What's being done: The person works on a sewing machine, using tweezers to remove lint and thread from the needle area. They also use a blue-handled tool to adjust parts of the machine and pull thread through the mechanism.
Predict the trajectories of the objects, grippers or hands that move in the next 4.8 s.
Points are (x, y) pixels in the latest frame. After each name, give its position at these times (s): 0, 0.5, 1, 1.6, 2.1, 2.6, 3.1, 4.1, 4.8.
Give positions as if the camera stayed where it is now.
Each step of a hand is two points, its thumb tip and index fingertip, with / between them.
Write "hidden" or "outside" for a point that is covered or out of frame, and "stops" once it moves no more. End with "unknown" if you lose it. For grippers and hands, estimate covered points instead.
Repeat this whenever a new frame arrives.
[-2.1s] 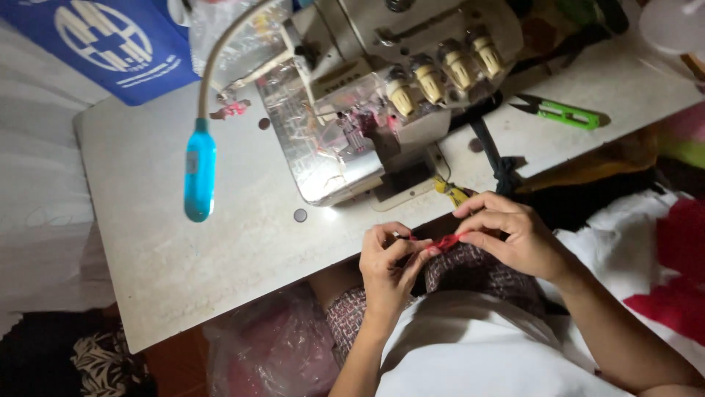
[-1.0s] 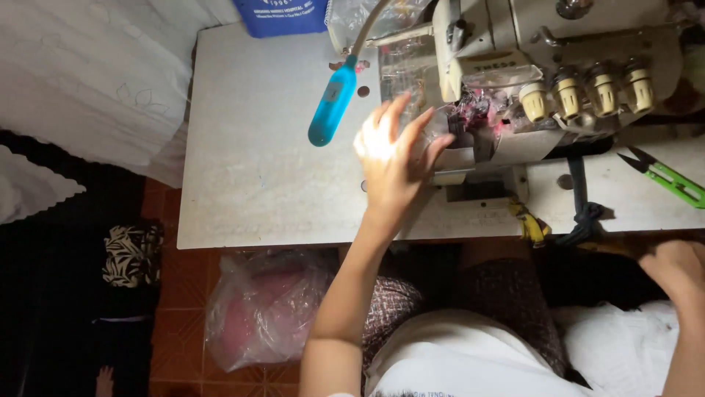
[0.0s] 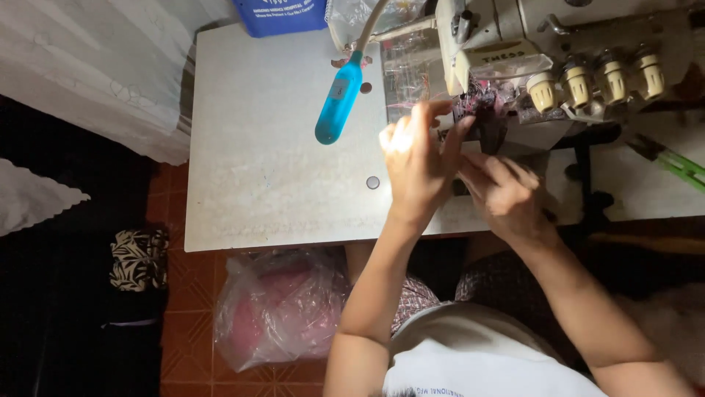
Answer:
metal tweezers: hidden hidden hidden hidden (619, 139) (704, 91) (640, 149) (533, 170) (558, 179)
left hand: (468, 123)/(449, 108) (459, 119)/(467, 111) (402, 140)/(420, 129) (480, 162)/(483, 163) (487, 163)/(485, 163) (483, 167)/(480, 167) (467, 161)/(471, 160) (463, 146)/(470, 146) (448, 161)/(449, 135)
right hand: (456, 159)/(458, 165) (464, 164)/(465, 176) (464, 179)/(455, 169) (614, 143)/(612, 138) (603, 131)/(612, 131) outside (622, 151)/(624, 153) (504, 159)/(523, 156) (522, 162)/(540, 167)

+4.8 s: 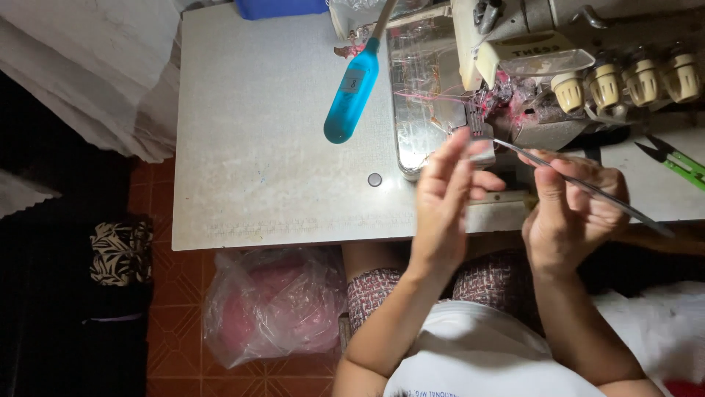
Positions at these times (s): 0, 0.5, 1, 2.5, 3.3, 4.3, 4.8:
metal tweezers: (584, 186) (536, 191) (508, 162) (502, 157) (505, 157) (501, 157) (508, 161)
left hand: (465, 163)/(465, 134) (419, 106)/(424, 93) (447, 101)/(478, 102) (470, 99)/(462, 108) (472, 99)/(463, 111) (476, 97)/(465, 112) (450, 107)/(460, 97)
right hand: (545, 166)/(564, 172) (506, 161)/(521, 171) (489, 132)/(495, 145) (486, 130)/(492, 137) (487, 128)/(493, 135) (485, 130)/(491, 137) (488, 132)/(495, 142)

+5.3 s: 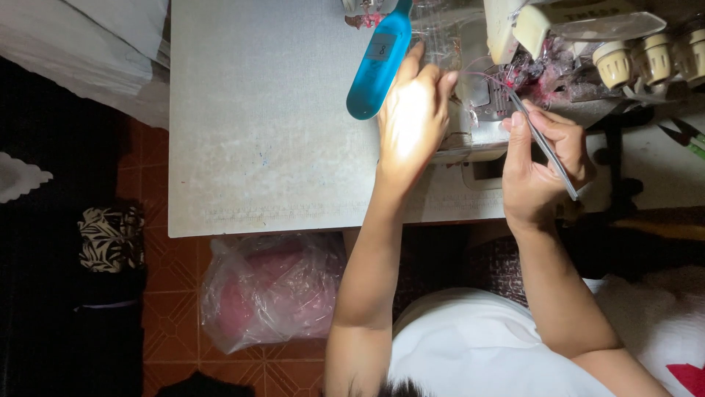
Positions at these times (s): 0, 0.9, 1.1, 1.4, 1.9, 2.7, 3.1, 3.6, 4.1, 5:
thin pink thread: (483, 75) (503, 80) (507, 81) (506, 81) hidden hidden hidden hidden hidden (476, 70)
left hand: (451, 74)/(443, 87) (492, 77)/(496, 82) (488, 82)/(497, 87) (488, 82)/(498, 88) (489, 80)/(496, 84) (498, 80)/(498, 87) (505, 77)/(492, 89) (498, 80)/(495, 79) (472, 90)/(479, 80) (488, 148)/(487, 123)

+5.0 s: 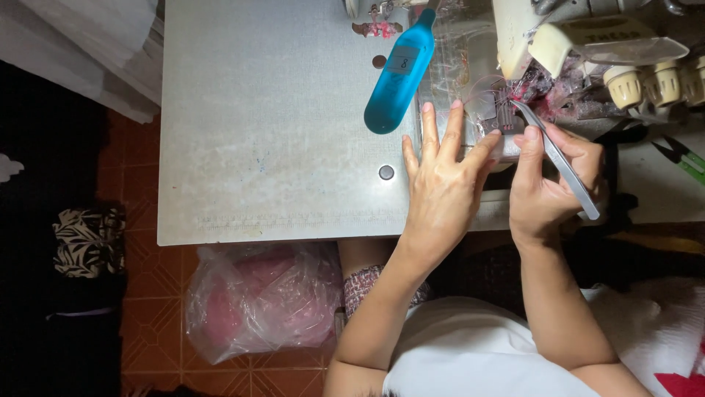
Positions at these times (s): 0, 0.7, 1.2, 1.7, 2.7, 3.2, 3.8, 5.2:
metal tweezers: (557, 158) (559, 164) (556, 160) (555, 159) (558, 159) (558, 157) (556, 158) (575, 171)
thin pink thread: (485, 84) (485, 84) (485, 84) hidden hidden hidden hidden (459, 92)
left hand: (497, 162)/(496, 136) (500, 164)/(497, 138) (498, 163)/(497, 139) (496, 91)/(504, 92) (497, 93)/(501, 96) (504, 93)/(499, 101) (507, 93)/(497, 97) (393, 82)/(393, 72)
right hand: (539, 128)/(551, 134) (544, 135)/(554, 141) (538, 130)/(547, 134) (537, 128)/(543, 132) (540, 126)/(545, 131) (540, 125)/(544, 132) (540, 127)/(544, 132) (551, 142)/(563, 146)

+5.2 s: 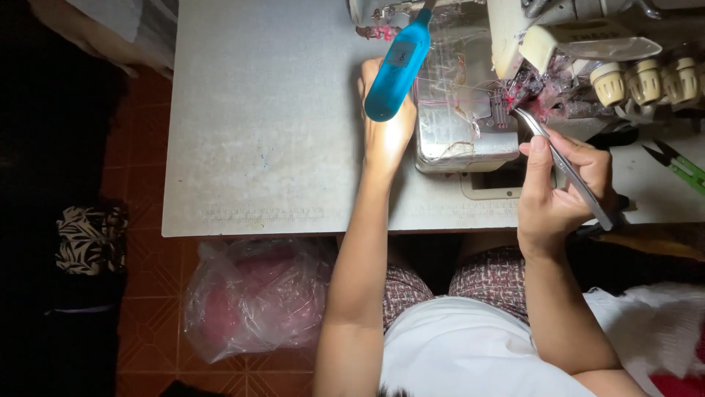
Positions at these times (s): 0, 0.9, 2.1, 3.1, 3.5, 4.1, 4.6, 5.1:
metal tweezers: (565, 167) (551, 143) (633, 167) (628, 212) (619, 212) (616, 213) (619, 210) (537, 172)
thin pink thread: (457, 94) (450, 99) hidden (544, 129) (548, 124) (548, 125) (539, 121) hidden
left hand: (394, 85)/(395, 75) (417, 86)/(404, 74) (512, 147)/(513, 138) (528, 160)/(503, 120) (533, 168)/(528, 136) (533, 170)/(532, 144) (520, 165)/(520, 132) (473, 93)/(489, 87)
right hand: (542, 140)/(554, 144) (519, 130)/(527, 132) (609, 153)/(620, 159) (588, 191)/(613, 193) (583, 193)/(610, 200) (577, 192)/(602, 200) (582, 191)/(603, 200) (517, 142)/(524, 150)

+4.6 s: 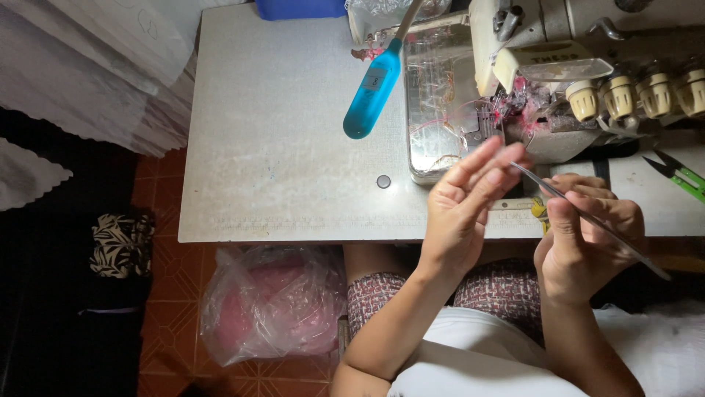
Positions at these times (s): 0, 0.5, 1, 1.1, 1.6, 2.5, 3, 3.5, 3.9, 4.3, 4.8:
metal tweezers: (592, 218) (513, 182) (522, 174) (524, 179) (531, 179) (528, 166) (529, 167) (528, 166) (530, 165) (543, 177) (538, 179)
thin pink thread: (504, 135) hidden hidden hidden hidden hidden hidden hidden hidden (485, 119) (489, 119)
left hand: (496, 175)/(498, 144) (462, 107)/(478, 100) (469, 109)/(482, 113) (471, 108)/(481, 114) (478, 106)/(479, 116) (480, 108)/(477, 117) (481, 108)/(478, 117) (483, 107)/(478, 121) (477, 104)/(480, 120) (470, 119)/(472, 134) (484, 120)/(479, 137)
right hand: (556, 200)/(577, 208) (494, 154)/(499, 160) (507, 148)/(512, 156) (508, 151)/(512, 161) (515, 151)/(519, 160) (511, 137)/(516, 143) (511, 135)/(515, 142) (512, 134)/(516, 142) (513, 135)/(517, 144) (511, 158)/(526, 160) (509, 159)/(522, 162)

